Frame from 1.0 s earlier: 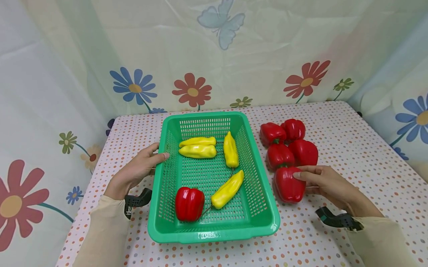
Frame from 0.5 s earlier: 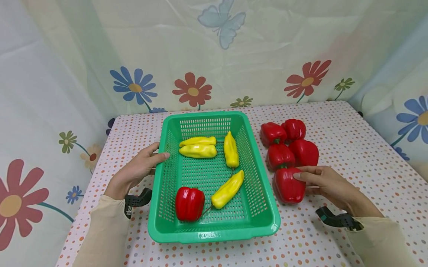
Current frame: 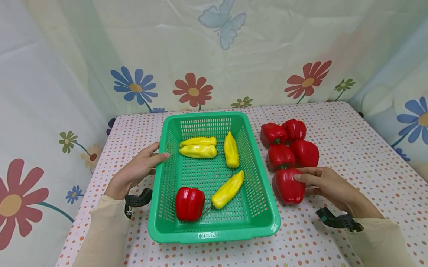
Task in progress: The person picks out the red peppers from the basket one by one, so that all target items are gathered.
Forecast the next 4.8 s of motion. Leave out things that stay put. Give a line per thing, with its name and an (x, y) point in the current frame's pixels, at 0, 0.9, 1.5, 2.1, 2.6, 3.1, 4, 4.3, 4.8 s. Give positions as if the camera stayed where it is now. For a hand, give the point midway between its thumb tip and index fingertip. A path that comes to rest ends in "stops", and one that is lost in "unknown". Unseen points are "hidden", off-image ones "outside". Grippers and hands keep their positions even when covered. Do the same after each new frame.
right hand: (304, 174) (304, 174) (308, 171) (286, 151) (221, 160) (196, 181) (194, 200) stops

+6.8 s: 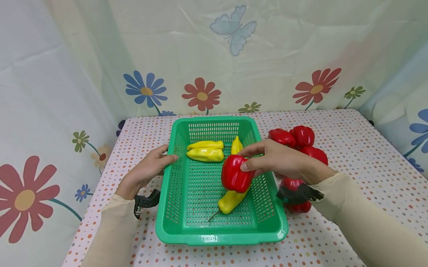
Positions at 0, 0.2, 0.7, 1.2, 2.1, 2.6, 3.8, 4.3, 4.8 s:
red bell pepper: (237, 174) (242, 172) (255, 171) (270, 170) (310, 172) (327, 178) (330, 192) (328, 193) (326, 192)
right hand: (248, 164) (254, 162) (268, 162) (285, 159) (326, 162) (342, 167) (343, 183) (340, 183) (339, 182)

